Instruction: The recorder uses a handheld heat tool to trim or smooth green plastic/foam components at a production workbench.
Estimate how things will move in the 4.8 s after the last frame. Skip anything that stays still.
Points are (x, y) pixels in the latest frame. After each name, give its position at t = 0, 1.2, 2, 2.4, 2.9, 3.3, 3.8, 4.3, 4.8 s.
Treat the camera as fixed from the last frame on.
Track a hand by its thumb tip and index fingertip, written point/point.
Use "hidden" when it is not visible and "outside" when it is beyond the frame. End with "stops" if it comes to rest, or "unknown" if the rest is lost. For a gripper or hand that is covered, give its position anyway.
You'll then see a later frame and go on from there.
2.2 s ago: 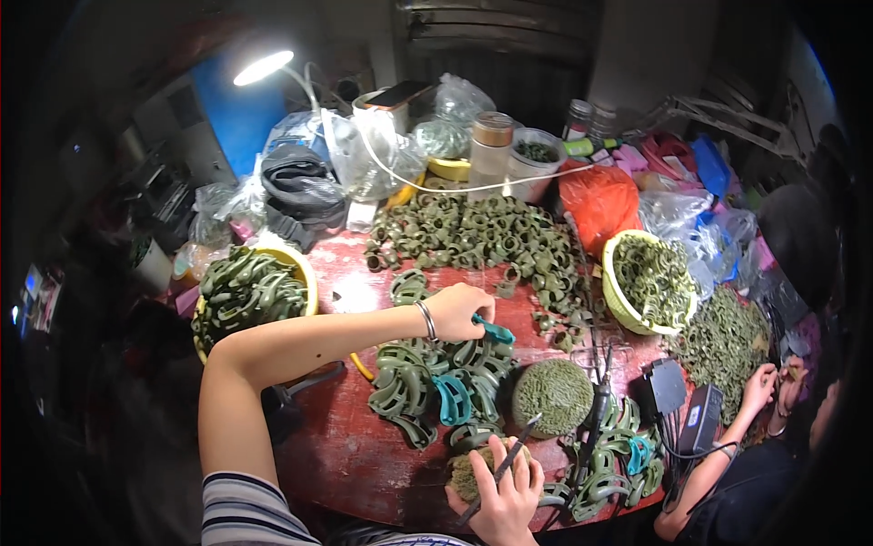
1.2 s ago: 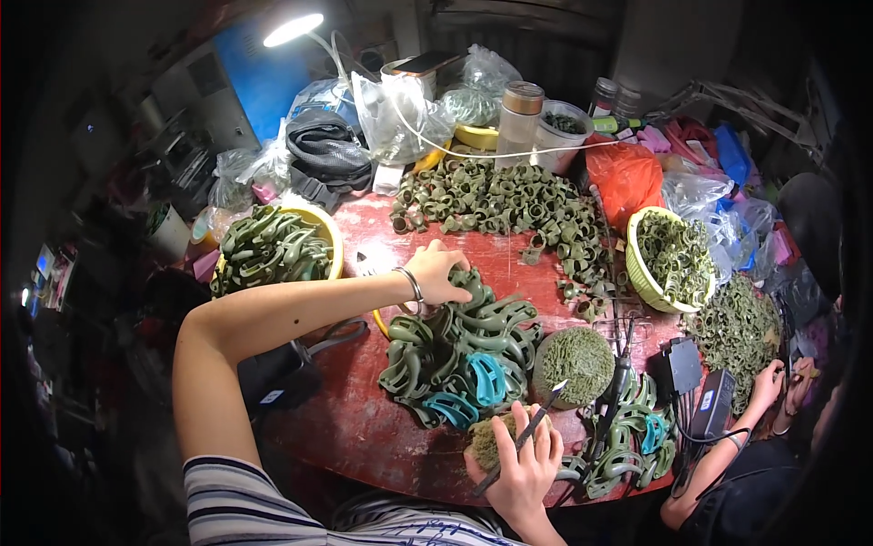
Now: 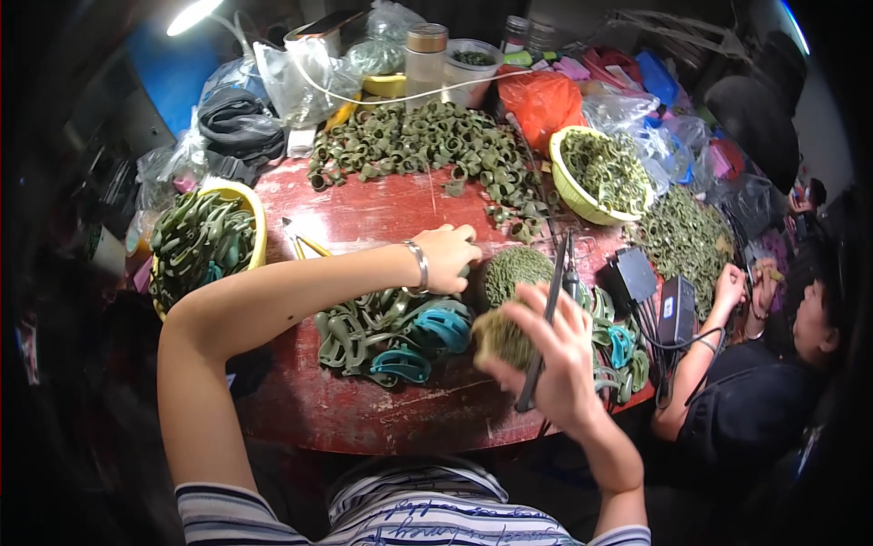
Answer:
teal plastic frame part: (401, 364) (401, 364) (386, 397) (410, 427) (391, 436) (396, 439) (397, 443) (396, 454) (403, 460)
flat metal scraper blade: (543, 328) (602, 339) (438, 396) (459, 434) (506, 461) (472, 491) (478, 500) (486, 504) (503, 502)
yellow-green worn sponge: (507, 339) (535, 269) stops
left hand: (459, 285)/(473, 263) (537, 370)/(557, 358) (341, 394)/(348, 388) (406, 455)/(410, 387) (402, 465)/(415, 410) (402, 461)/(418, 410) (402, 461)/(423, 427) (402, 471)/(426, 435) (402, 477)/(443, 442)
right hand: (496, 362)/(514, 311) (580, 351)/(588, 329) (407, 405)/(422, 395) (435, 432)/(437, 429) (518, 497)/(497, 459) (471, 518)/(470, 482) (480, 523)/(472, 488) (482, 519)/(474, 488) (511, 522)/(498, 484)

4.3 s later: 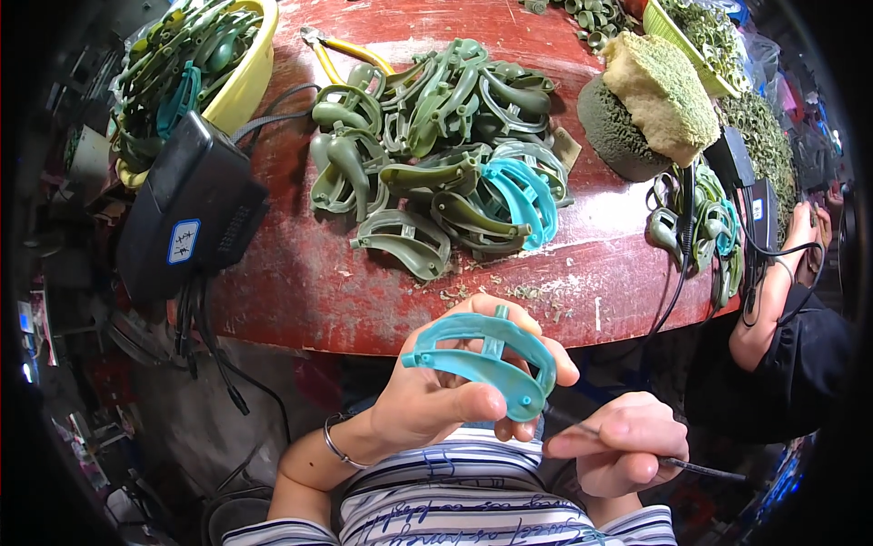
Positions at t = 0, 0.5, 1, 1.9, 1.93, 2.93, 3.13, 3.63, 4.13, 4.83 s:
teal plastic frame part: (520, 201) (520, 201) (520, 201) (520, 201) (520, 201) (520, 201) (520, 201) (520, 201) (517, 195) (520, 325)
teal plastic frame part: (482, 360) (491, 378) (484, 414) (513, 393) (512, 394) (494, 374) (495, 375) (495, 366) (421, 348) (454, 343)
flat metal scraper blade: (641, 450) (653, 443) (672, 428) (645, 435) (646, 436) (618, 468) (666, 451) (656, 408) (544, 260) (622, 386)
left hand: (498, 397)/(529, 323) (514, 416)/(551, 335) (451, 404)/(555, 318) (521, 402)/(531, 316) (519, 401)/(530, 316) (469, 380)/(499, 326) (482, 378)/(502, 322) (502, 376)/(505, 316) (476, 335)/(475, 338) (544, 361)/(534, 260)
right hand: (638, 479)/(613, 420) (670, 477)/(642, 410) (706, 457)/(674, 394) (677, 479)/(642, 414) (676, 480)/(644, 416) (577, 491)/(585, 446) (637, 507)/(645, 440) (638, 432)/(637, 374) (542, 266)/(534, 223) (544, 410)/(580, 356)

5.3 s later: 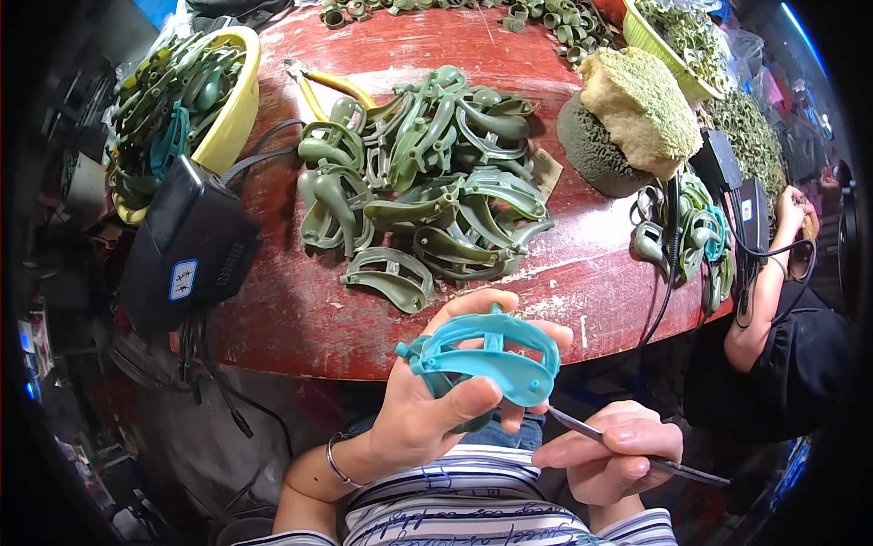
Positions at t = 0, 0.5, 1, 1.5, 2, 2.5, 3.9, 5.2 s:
teal plastic frame part: (491, 359) (495, 401) (504, 450) (507, 385) (507, 371) (513, 386) (543, 416) (560, 403)
teal plastic frame part: (443, 384) (441, 407) (455, 431) (482, 418) (480, 412) (491, 422) (500, 449) (494, 458)
flat metal scraper blade: (634, 450) (660, 431) (626, 443) (653, 423) (637, 442) (633, 453) (656, 401) (678, 409)
left hand: (492, 387)/(510, 292) (470, 398)/(532, 298) (488, 436)/(531, 329) (515, 391)/(528, 302) (494, 384)/(510, 320) (490, 403)/(525, 343) (529, 432)/(593, 363) (525, 410)/(555, 389)
right hand: (645, 479)/(627, 425) (671, 450)/(655, 396) (606, 493)/(599, 422) (660, 454)/(620, 409) (585, 462)/(591, 411) (569, 468)/(579, 431) (668, 413)/(619, 395) (699, 427)/(650, 402)

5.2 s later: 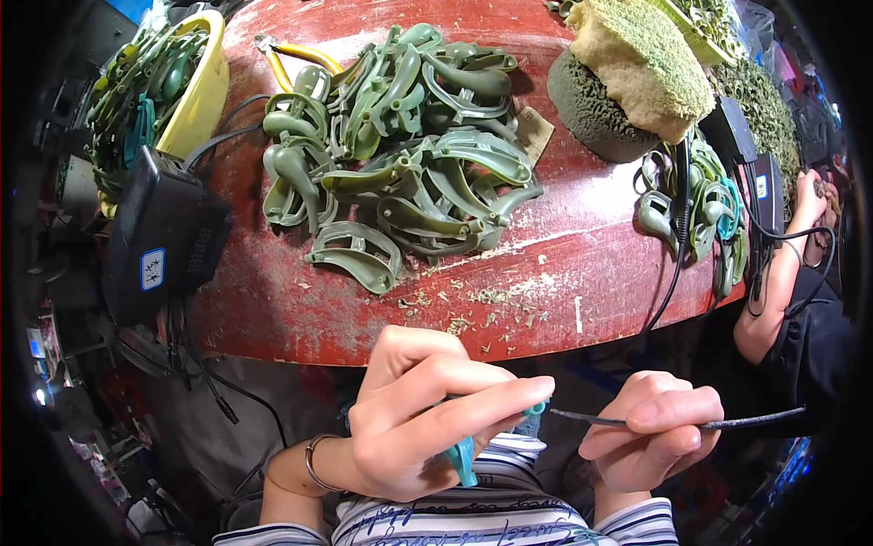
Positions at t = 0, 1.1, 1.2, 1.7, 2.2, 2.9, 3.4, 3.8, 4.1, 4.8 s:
teal plastic frame part: (536, 407) (540, 391) (540, 395) (551, 427) (546, 435) (522, 423) (450, 392) (411, 371) (405, 365) (455, 390)
teal plastic frame part: (464, 460) (478, 451) (476, 452) (480, 466) (472, 469) (440, 418) (399, 366) (387, 366) (386, 358) (437, 381)
flat metal scraper blade: (678, 425) (675, 432) (673, 435) (682, 457) (674, 441) (652, 456) (651, 389) (530, 294) (650, 305) (678, 336)
olive green plastic frame part: (428, 224) (428, 224) (428, 224) (428, 224) (428, 224) (428, 224) (428, 224) (428, 224) (539, 338) (503, 372)
left hand: (504, 406)/(535, 388) (491, 403)/(533, 381) (492, 406)/(530, 385) (536, 431)/(555, 407) (537, 436)/(547, 413) (515, 412)/(535, 362) (443, 361)/(476, 322) (384, 346)/(462, 284) (424, 318)/(462, 321) (530, 415)/(568, 351)
right hand: (699, 452)/(646, 410) (625, 442)/(614, 403) (619, 450)/(603, 409) (624, 494)/(628, 461) (655, 484)/(634, 439) (617, 483)/(605, 421) (588, 332)/(580, 297) (487, 255)/(494, 213) (592, 279)/(581, 258) (650, 329)/(660, 198)

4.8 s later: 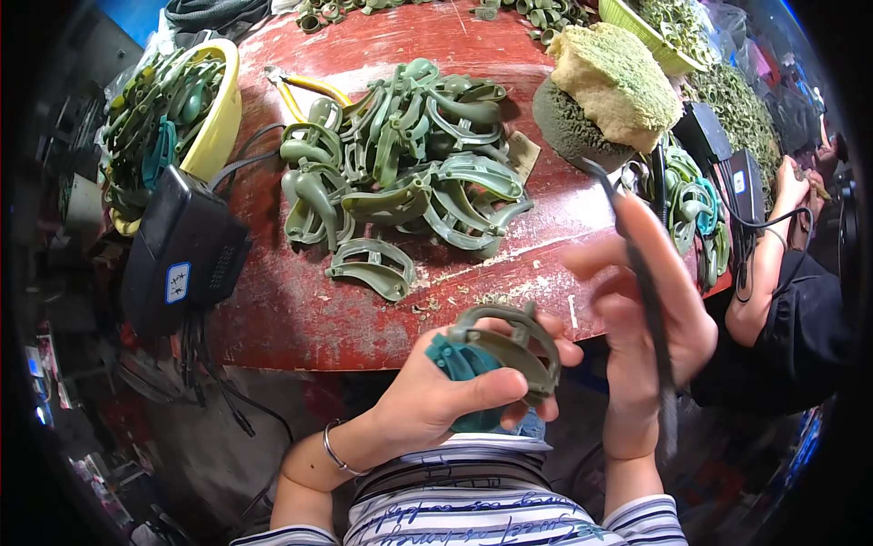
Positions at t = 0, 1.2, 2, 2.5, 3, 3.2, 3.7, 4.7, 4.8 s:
teal plastic frame part: (468, 371) (443, 376) (433, 369) (455, 381) (461, 415) (471, 408) (473, 389) (457, 366) (457, 365)
teal plastic frame part: (452, 364) (426, 369) (412, 372) (436, 374) (446, 408) (456, 402) (455, 375) (437, 341) (436, 338)
flat metal scraper blade: (649, 303) (634, 416) (646, 407) (652, 406) (634, 404) (635, 383) (714, 256) (651, 142) (661, 141)
olive green plastic frame part: (507, 351) (477, 354) (474, 355) (498, 354) (511, 404) (520, 402) (509, 357) (488, 336) (488, 335)
black corded soldering iron: (659, 184) (659, 184) (659, 184) (659, 184) (659, 184) (659, 184) (659, 184) (646, 118) (655, 106)
left hand: (534, 379)/(562, 335) (489, 377)/(519, 313) (514, 384)/(506, 305) (506, 370)/(506, 277) (503, 384)/(543, 326) (513, 377)/(545, 321) (486, 329)/(521, 312) (470, 307)/(501, 289) (471, 310)/(500, 290)
right hand: (621, 295)/(625, 196) (579, 439)/(590, 392) (626, 422)/(606, 386) (640, 418)/(624, 378) (608, 433)/(600, 382) (592, 413)/(582, 372) (716, 146)/(690, 138) (642, 124)/(652, 107) (657, 117)/(664, 101)

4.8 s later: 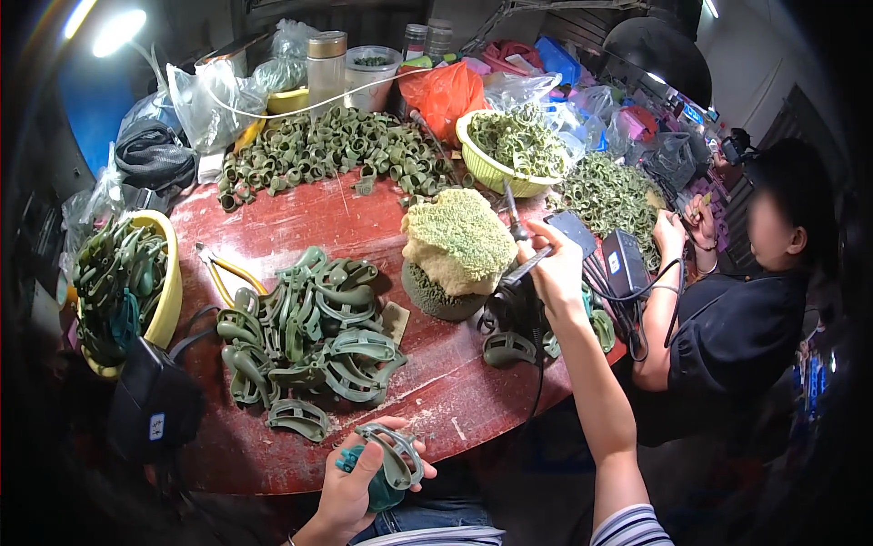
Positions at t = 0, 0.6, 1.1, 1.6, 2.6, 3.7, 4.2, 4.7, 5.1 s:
teal plastic frame part: (375, 478) (367, 473) (362, 475) (354, 461) (349, 460) (350, 460) (346, 460) (340, 460) (368, 466)
teal plastic frame part: (355, 461) (344, 457) (339, 463) (344, 466) (341, 468) (341, 469) (338, 469) (333, 467) (358, 477)
flat metal scraper blade: (528, 263) (557, 363) (544, 372) (499, 459) (495, 467) (493, 466) (491, 464) (537, 427) (560, 403)
olive green plastic frame part: (393, 455) (385, 447) (381, 456) (389, 452) (384, 470) (385, 471) (381, 471) (380, 467) (398, 449)
black corded soldering iron: (520, 233) (537, 303) (529, 320) (480, 437) (472, 455) (470, 452) (471, 453) (537, 356) (564, 323)
left hand: (372, 439)/(400, 422) (361, 433)/(386, 411) (352, 437)/(380, 414) (360, 430)/(380, 404) (368, 433)/(391, 410) (366, 431)/(391, 410) (363, 430)/(389, 411) (360, 434)/(391, 416) (400, 451)/(395, 416)
right hand: (519, 246)/(527, 227) (524, 338)/(557, 337) (520, 345)/(552, 352) (448, 466)/(481, 437) (443, 480)/(477, 452) (444, 479)/(473, 448) (443, 480)/(474, 448) (508, 387)/(536, 383) (544, 356)/(569, 359)

